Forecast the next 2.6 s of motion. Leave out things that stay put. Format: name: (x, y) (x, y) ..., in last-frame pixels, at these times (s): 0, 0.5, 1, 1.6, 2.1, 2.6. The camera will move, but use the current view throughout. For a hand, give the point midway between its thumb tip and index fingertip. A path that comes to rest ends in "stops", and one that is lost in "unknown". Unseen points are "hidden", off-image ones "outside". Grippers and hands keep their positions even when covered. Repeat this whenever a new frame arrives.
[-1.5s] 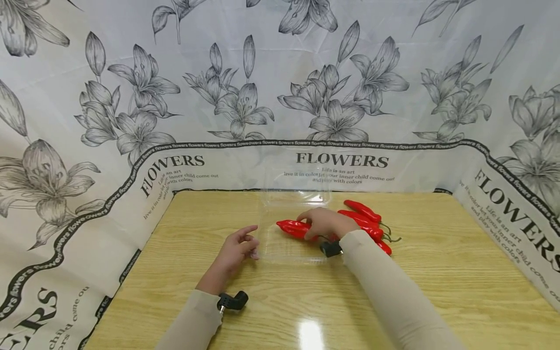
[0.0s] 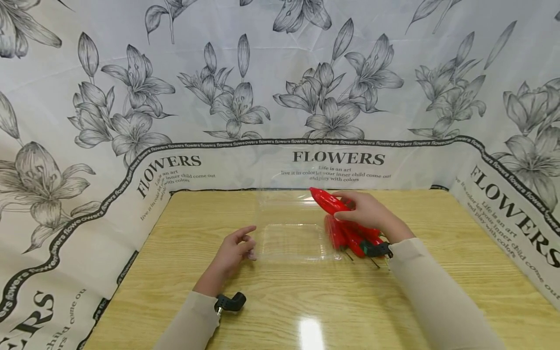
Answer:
red chili pepper: (331, 204) (343, 206) (345, 217) (345, 224) stops
right hand: (340, 205) (353, 209) (356, 219) (356, 228) (356, 235) (356, 236)

